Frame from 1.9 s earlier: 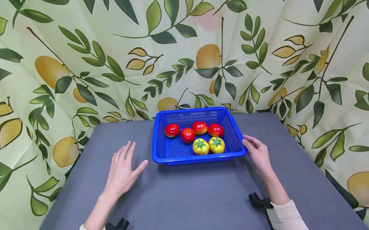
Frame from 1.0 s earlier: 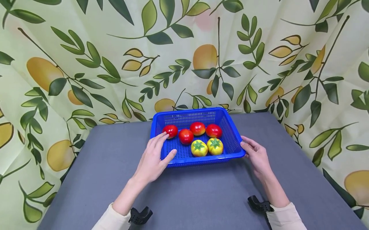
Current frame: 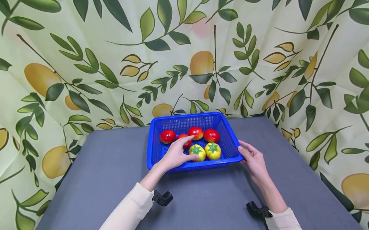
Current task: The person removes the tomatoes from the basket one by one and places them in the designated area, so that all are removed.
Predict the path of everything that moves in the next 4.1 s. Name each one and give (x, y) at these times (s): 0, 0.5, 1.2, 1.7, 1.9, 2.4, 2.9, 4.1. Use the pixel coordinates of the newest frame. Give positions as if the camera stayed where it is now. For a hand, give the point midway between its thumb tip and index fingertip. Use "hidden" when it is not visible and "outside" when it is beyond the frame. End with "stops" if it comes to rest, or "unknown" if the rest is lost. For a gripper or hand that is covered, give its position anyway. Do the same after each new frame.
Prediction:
left hand: (198, 147) (198, 145) (200, 152) (199, 154) (199, 154) (199, 154) (202, 154) (201, 157)

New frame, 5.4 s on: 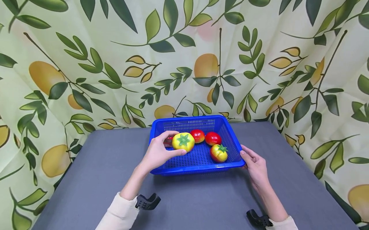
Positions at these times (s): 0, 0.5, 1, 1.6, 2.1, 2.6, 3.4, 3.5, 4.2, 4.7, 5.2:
yellow-red tomato with green stem: (183, 142) (151, 142) (125, 143) (127, 147) stops
left hand: (184, 144) (150, 143) (124, 145) (124, 149) (128, 148) (128, 148) (128, 148) (128, 148) (127, 148) (126, 148) (123, 147)

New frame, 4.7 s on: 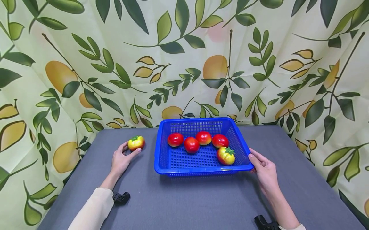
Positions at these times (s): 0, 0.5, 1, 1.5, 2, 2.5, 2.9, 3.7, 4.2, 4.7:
left hand: (133, 147) (131, 146) (123, 144) (131, 143) (154, 141) (179, 145) (201, 144) (224, 148) (227, 148) (227, 149)

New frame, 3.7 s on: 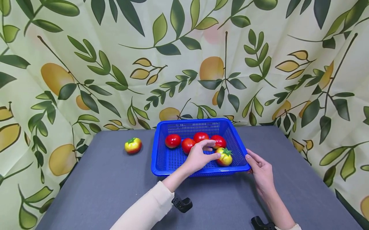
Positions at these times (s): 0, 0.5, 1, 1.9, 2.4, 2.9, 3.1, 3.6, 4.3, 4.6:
left hand: (221, 149) (224, 149) (224, 150) (227, 154) (227, 158) stops

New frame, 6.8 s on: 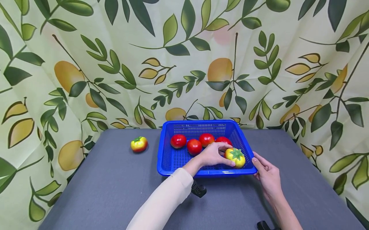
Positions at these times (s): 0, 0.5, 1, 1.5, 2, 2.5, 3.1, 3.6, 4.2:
yellow-red tomato with green stem: (235, 158) (235, 156) (229, 154) (216, 148) (194, 144) (170, 143) (141, 143) (114, 143) (112, 147)
left hand: (237, 156) (236, 155) (230, 153) (216, 147) (194, 145) (169, 144) (139, 144) (110, 145) (109, 148)

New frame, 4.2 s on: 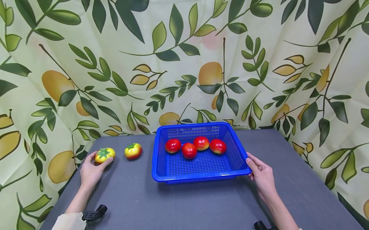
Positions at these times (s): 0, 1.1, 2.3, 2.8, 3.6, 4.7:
yellow-red tomato with green stem: (105, 155) (113, 154) stops
left hand: (102, 156) (111, 155) stops

